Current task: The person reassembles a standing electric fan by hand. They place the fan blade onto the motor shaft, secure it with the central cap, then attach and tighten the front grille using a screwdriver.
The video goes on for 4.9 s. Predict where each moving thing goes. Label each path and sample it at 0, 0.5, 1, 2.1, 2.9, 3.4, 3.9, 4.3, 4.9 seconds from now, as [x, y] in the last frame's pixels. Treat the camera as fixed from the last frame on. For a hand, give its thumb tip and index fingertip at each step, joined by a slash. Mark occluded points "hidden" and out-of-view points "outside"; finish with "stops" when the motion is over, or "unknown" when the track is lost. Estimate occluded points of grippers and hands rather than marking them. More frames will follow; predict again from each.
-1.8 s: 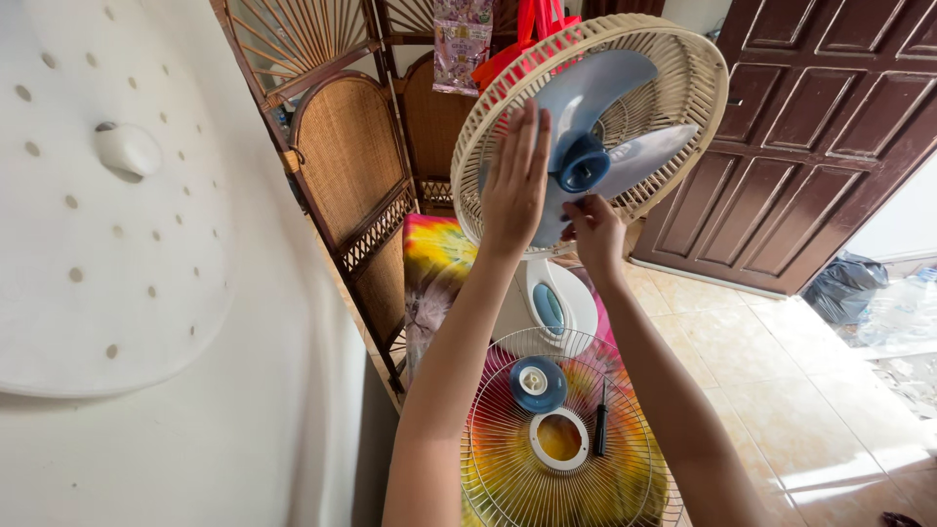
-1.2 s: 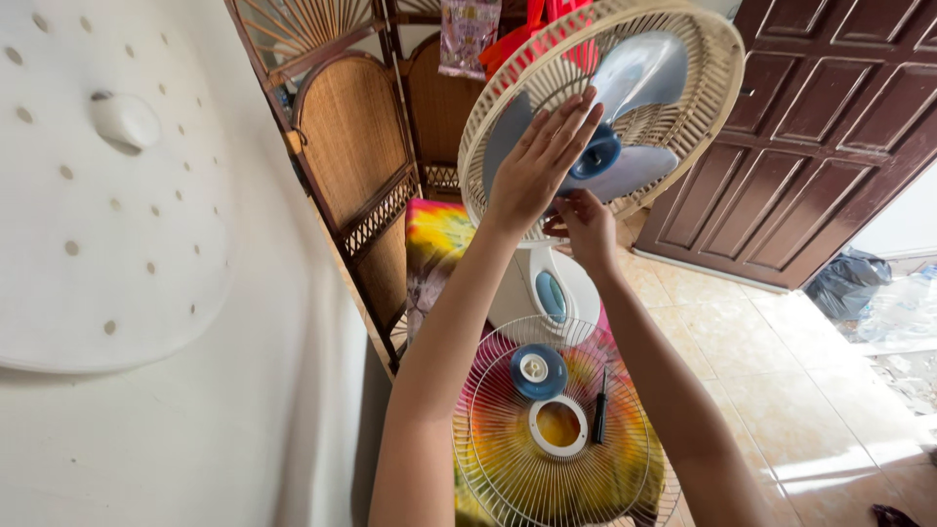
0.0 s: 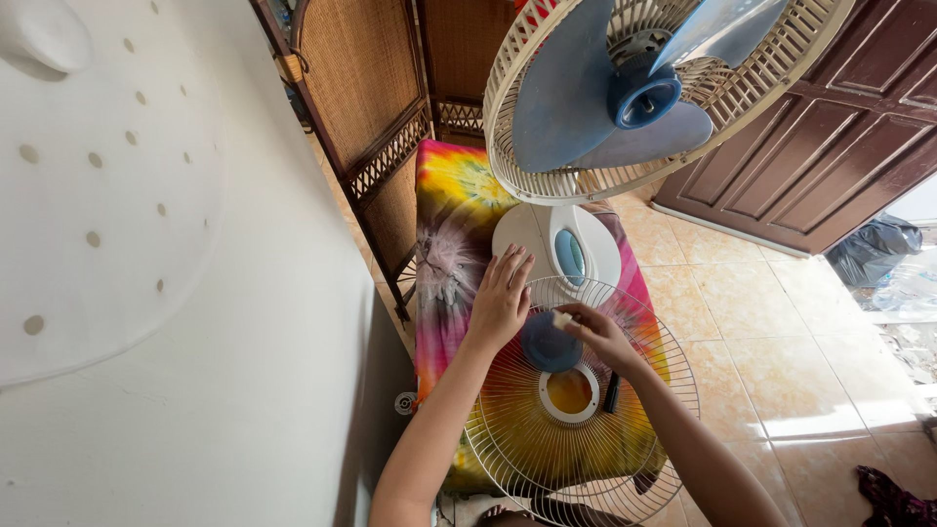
small white blade cap nut: [562, 319] [573, 310] [660, 179] [640, 110] [647, 110] [652, 114] [651, 109] stops
white fan body with cream rear guard: [622, 113] [622, 113] [622, 113] [609, 100] [628, 94] stops
left hand: [526, 288]/[532, 257] [521, 288]/[526, 263] [519, 172]/[458, 155] [522, 100]/[507, 74] [538, 110]/[465, 87] [694, 57]/[674, 16] [662, 54]/[653, 46] [665, 53]/[657, 44] [670, 55]/[661, 43]
right hand: [568, 325]/[561, 310] [580, 314]/[570, 299] [648, 194]/[668, 158] [643, 131]/[646, 109] [630, 126]/[665, 120] [632, 131]/[662, 119] [645, 134]/[657, 105] [647, 127]/[638, 108] [639, 130]/[660, 105]

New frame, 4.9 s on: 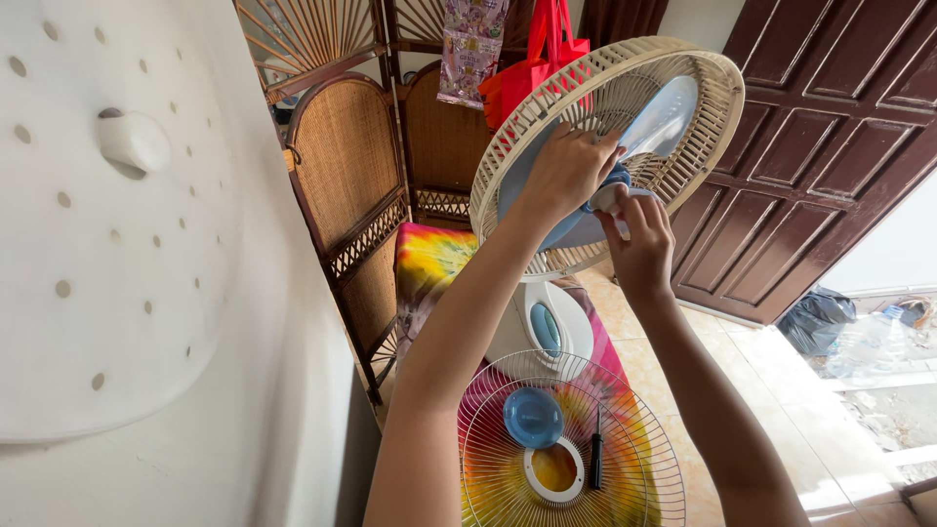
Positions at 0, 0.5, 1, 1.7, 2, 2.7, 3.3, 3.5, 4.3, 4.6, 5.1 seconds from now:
right hand: [601, 213]/[617, 193] [598, 212]/[612, 194] [597, 203]/[615, 191] [597, 204]/[626, 187] [614, 214]/[616, 195] [611, 214]/[609, 200] [613, 213]/[606, 197] [604, 213]/[612, 192] [607, 202]/[634, 183] [607, 205]/[616, 193] [618, 203]/[633, 193]

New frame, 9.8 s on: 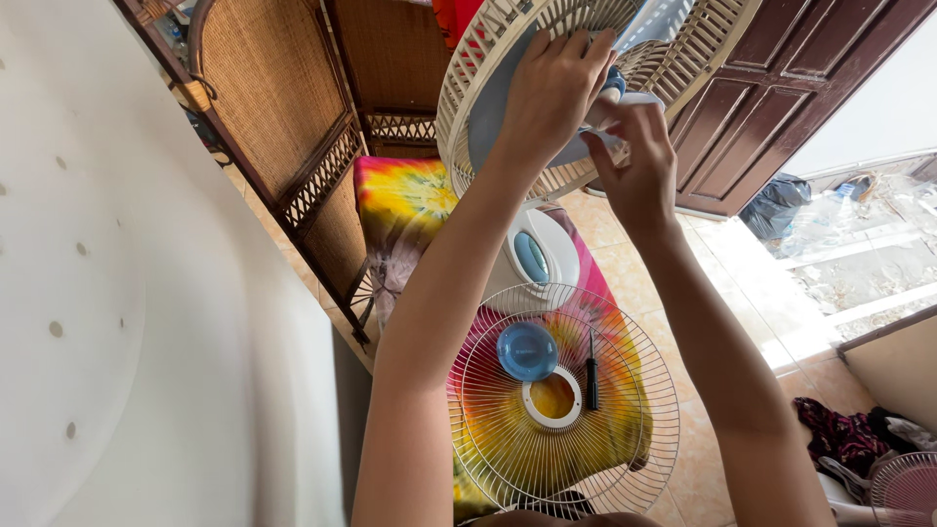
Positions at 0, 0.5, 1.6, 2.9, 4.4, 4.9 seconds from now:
left hand: [610, 57]/[601, 50] [612, 60]/[603, 49] [611, 57]/[602, 53] [606, 57]/[601, 45] [601, 63]/[593, 41] [595, 59]/[586, 36]
right hand: [585, 134]/[609, 104] [594, 125]/[611, 110] [593, 129]/[615, 112] [593, 131]/[608, 115] [602, 112]/[637, 91] [602, 124]/[636, 92]

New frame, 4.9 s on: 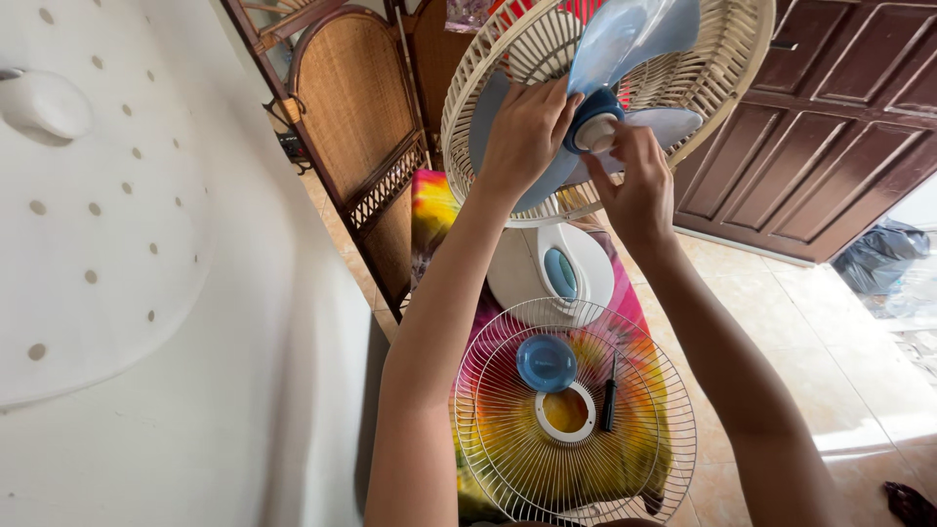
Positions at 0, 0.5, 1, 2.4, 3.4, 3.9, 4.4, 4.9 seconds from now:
blue three-blade fan propeller: [591, 117] [604, 120] stops
left hand: [580, 98]/[574, 79] [580, 104]/[574, 86] [580, 108]/[574, 89] [579, 107]/[573, 91] [579, 114]/[574, 101] [576, 112]/[572, 97] [563, 146]/[556, 106] [605, 121]/[599, 53]
right hand: [586, 154]/[615, 128] [592, 153]/[595, 127] [583, 148]/[605, 136] [589, 133]/[616, 140] [584, 155]/[603, 154] [594, 141]/[615, 157] [592, 150]/[628, 146] [589, 165]/[613, 126]

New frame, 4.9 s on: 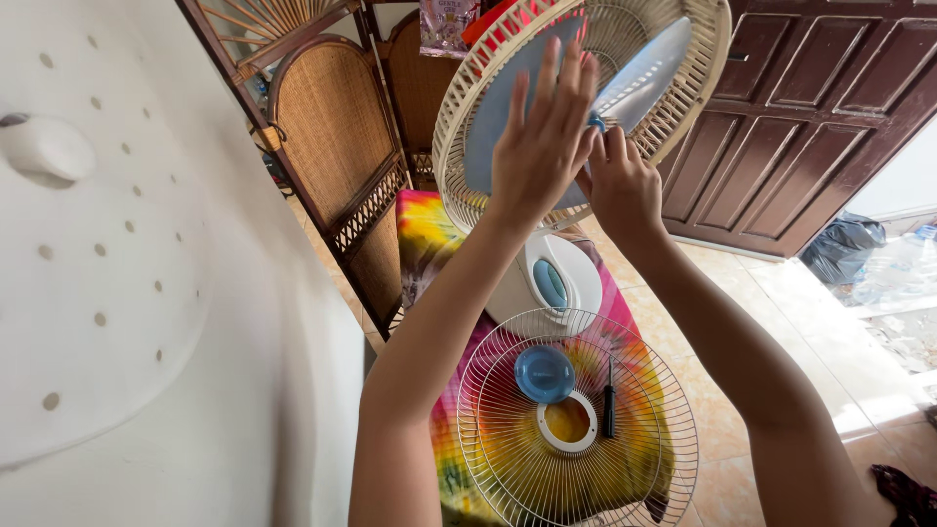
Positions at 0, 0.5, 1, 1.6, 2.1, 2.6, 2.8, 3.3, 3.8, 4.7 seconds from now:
blue three-blade fan propeller: [589, 129] [588, 131] [576, 133] [579, 138] [592, 107] [584, 118] [566, 134] stops
small white blade cap nut: [587, 144] [593, 141] [576, 143] [584, 152] [602, 113] [592, 128] [571, 143] stops
white fan body with cream rear guard: [570, 136] [579, 140] [572, 143] [569, 144] [574, 130] [567, 135] [575, 146] [572, 150] [567, 150] [538, 152]
left hand: [590, 125]/[583, 61] [556, 108]/[541, 51] [530, 111]/[519, 63] [535, 113]/[525, 68] [534, 113]/[521, 72] [526, 124]/[512, 79] [509, 237]/[496, 212] [551, 242]/[531, 221] [539, 212]/[525, 204] [532, 235]/[499, 201]
right hand: [577, 168]/[598, 129] [588, 142]/[615, 142] [572, 160]/[591, 154] [580, 143]/[603, 157] [580, 129]/[601, 135] [577, 157]/[606, 148] [690, 102]/[717, 80] [701, 74]/[705, 83] [706, 79]/[703, 86] [672, 107]/[681, 99]

